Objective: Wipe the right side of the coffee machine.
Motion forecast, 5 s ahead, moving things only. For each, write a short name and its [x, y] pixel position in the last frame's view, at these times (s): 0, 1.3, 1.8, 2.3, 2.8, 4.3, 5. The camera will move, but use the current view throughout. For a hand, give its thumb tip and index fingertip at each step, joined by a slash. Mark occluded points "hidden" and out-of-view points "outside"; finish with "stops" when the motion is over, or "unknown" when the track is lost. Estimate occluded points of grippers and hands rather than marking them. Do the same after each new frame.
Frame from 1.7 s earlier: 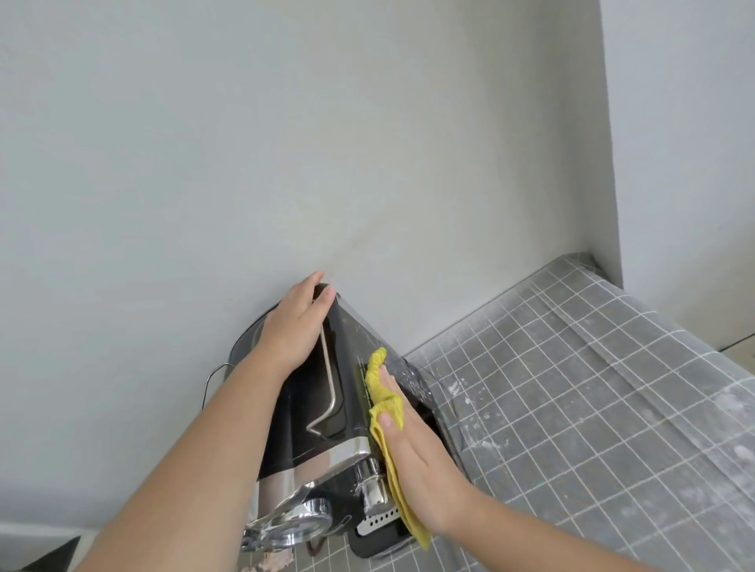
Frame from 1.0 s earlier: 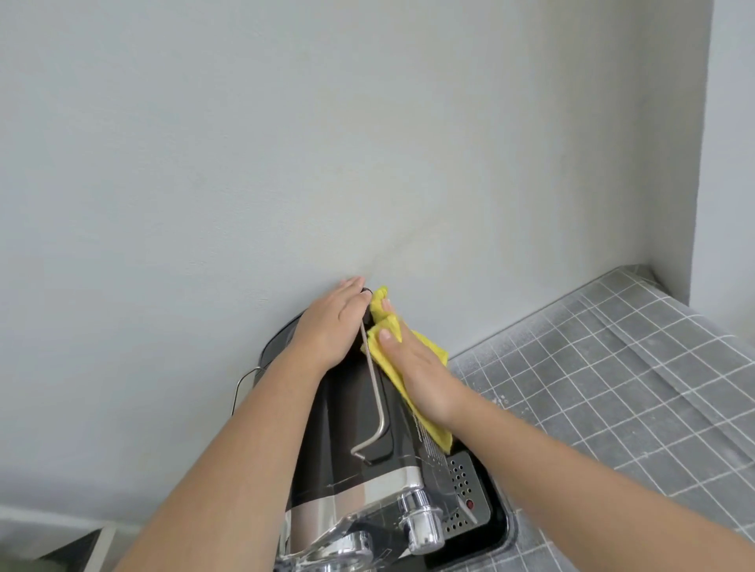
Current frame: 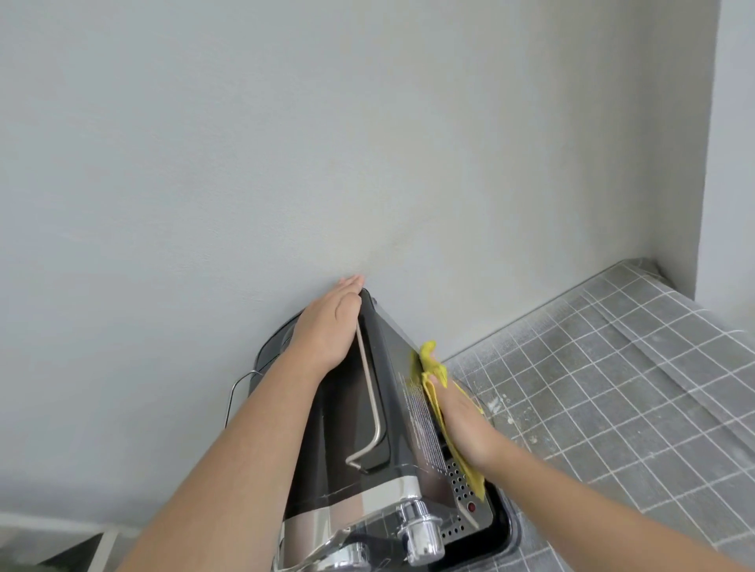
yellow cleaning cloth: [436, 401] [418, 371] [443, 396] [454, 404] [479, 455] [410, 401] [408, 407]
left hand: [348, 294]/[361, 273] [362, 293]/[360, 264] [359, 293]/[361, 264] [358, 292]/[362, 264] [356, 291]/[362, 264] [363, 295]/[362, 265] [356, 298]/[357, 267]
right hand: [426, 373]/[421, 346] [410, 355]/[400, 322] [436, 357]/[425, 343] [438, 360]/[423, 386] [477, 410]/[458, 417] [399, 400]/[391, 343] [390, 399]/[388, 347]

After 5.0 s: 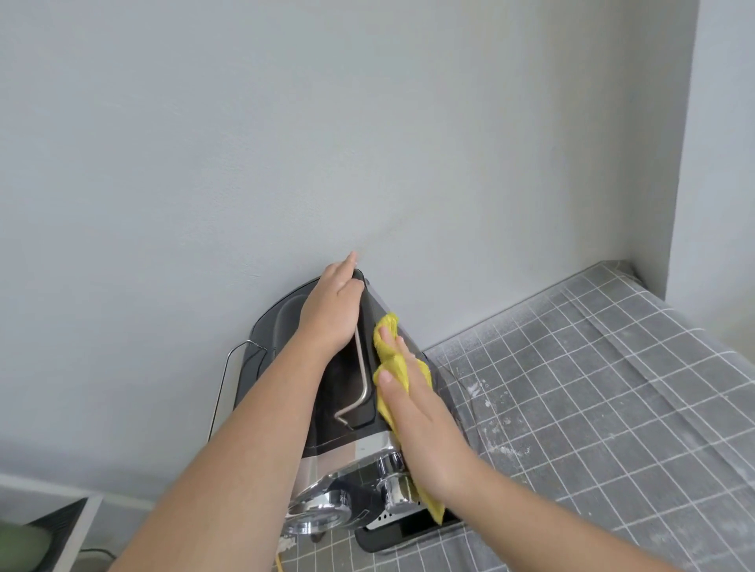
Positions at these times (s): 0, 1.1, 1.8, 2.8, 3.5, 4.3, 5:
yellow cleaning cloth: [395, 375] [398, 333] [410, 357] [400, 336] [441, 387] [441, 389] [385, 355]
left hand: [352, 278]/[354, 250] [352, 276]/[357, 251] [352, 276]/[358, 249] [350, 276]/[359, 249] [350, 276]/[361, 249] [351, 277]/[359, 249] [269, 307]/[273, 282]
right hand: [380, 366]/[379, 321] [391, 325]/[384, 298] [409, 348]/[398, 317] [396, 317]/[385, 294] [430, 342]/[420, 341] [428, 349]/[413, 355] [372, 339]/[345, 316]

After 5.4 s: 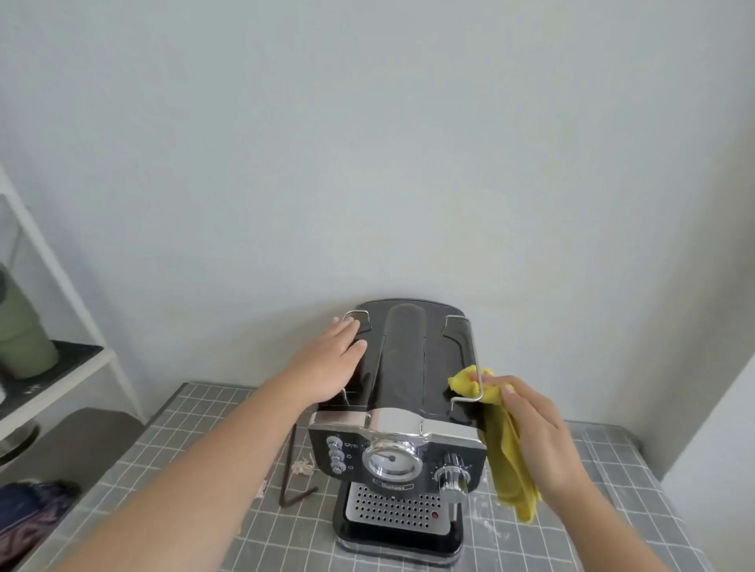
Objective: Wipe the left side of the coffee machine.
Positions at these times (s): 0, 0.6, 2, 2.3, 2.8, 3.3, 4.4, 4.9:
yellow cleaning cloth: [500, 430] [399, 349] [394, 361] [445, 325] [422, 321] [374, 349] [339, 373] [354, 337]
left hand: [360, 338]/[358, 318] [341, 346]/[352, 319] [338, 345]/[353, 314] [337, 349]/[351, 317] [336, 349]/[352, 317] [322, 346]/[329, 316] [324, 357]/[334, 327] [351, 334]/[351, 297]
right hand: [497, 386]/[466, 388] [355, 372]/[351, 352] [350, 375]/[344, 346] [399, 309]/[412, 311] [377, 308]/[387, 294] [364, 349]/[357, 341] [371, 346]/[370, 334] [368, 346]/[367, 334]

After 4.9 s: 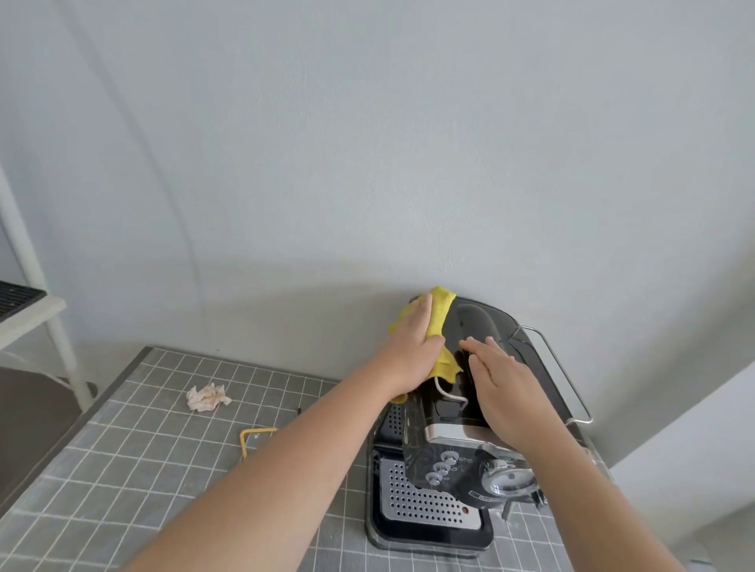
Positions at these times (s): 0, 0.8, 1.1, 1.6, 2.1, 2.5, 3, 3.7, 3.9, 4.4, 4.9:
yellow cleaning cloth: [436, 336] [414, 350] [422, 346] [413, 354] [417, 356] [420, 335] [442, 463] [442, 441] [425, 371] [419, 370] [423, 390]
left hand: [440, 334]/[430, 292] [415, 315]/[421, 292] [424, 320]/[428, 296] [416, 324]/[431, 301] [421, 329]/[441, 311] [426, 308]/[439, 293] [445, 446]/[468, 403] [434, 384]/[423, 348] [423, 329]/[412, 314] [408, 329]/[402, 317] [418, 346]/[409, 328]
right hand: [475, 353]/[458, 337] [477, 352]/[457, 337] [475, 353]/[457, 339] [475, 351]/[456, 336] [476, 350]/[457, 337] [478, 350]/[458, 338] [479, 355]/[460, 348] [438, 341]/[430, 321] stops

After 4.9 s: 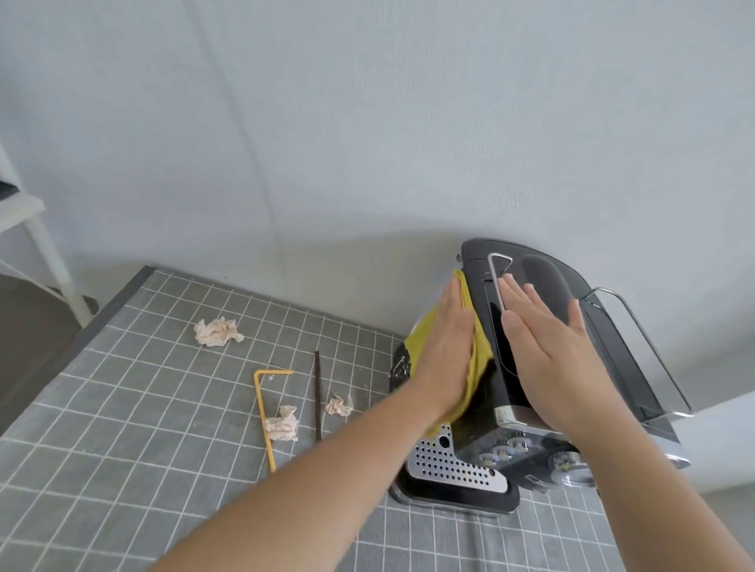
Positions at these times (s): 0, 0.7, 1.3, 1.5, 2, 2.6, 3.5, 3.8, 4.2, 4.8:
yellow cleaning cloth: [470, 351] [474, 307] [475, 311] [465, 320] [475, 313] [460, 339] [413, 374] [432, 358] [413, 374] [428, 346]
left hand: [474, 300]/[457, 276] [467, 258]/[455, 241] [468, 272]/[452, 251] [468, 267]/[456, 258] [471, 266]/[458, 247] [461, 298]/[451, 271] [406, 337]/[405, 331] [427, 315]/[427, 306] [419, 334]/[414, 331] [427, 322]/[429, 294]

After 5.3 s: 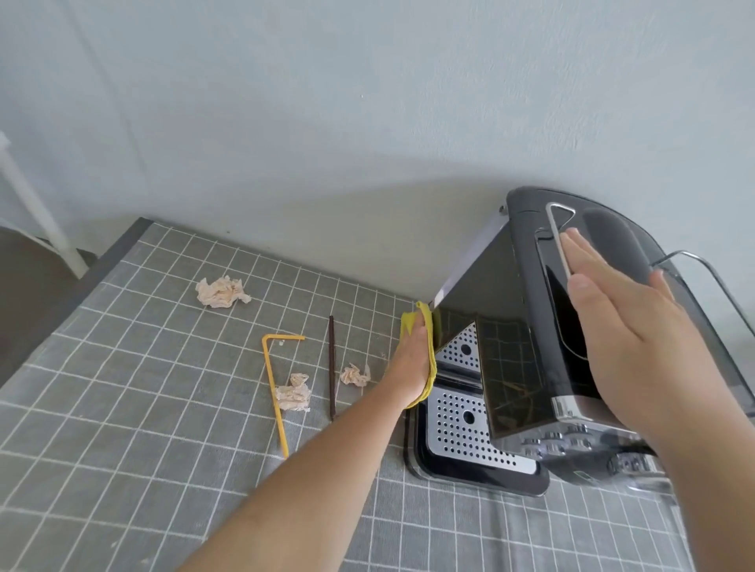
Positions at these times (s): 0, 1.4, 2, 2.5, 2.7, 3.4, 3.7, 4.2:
yellow cleaning cloth: [427, 354] [527, 390] [521, 327] [445, 328] [435, 348] [505, 393] [470, 309] [455, 371]
left hand: [429, 306]/[422, 311] [547, 369]/[547, 312] [539, 296]/[522, 248] [452, 273]/[436, 278] [436, 300]/[423, 300] [520, 371]/[526, 323] [485, 266]/[473, 249] [449, 321]/[443, 306]

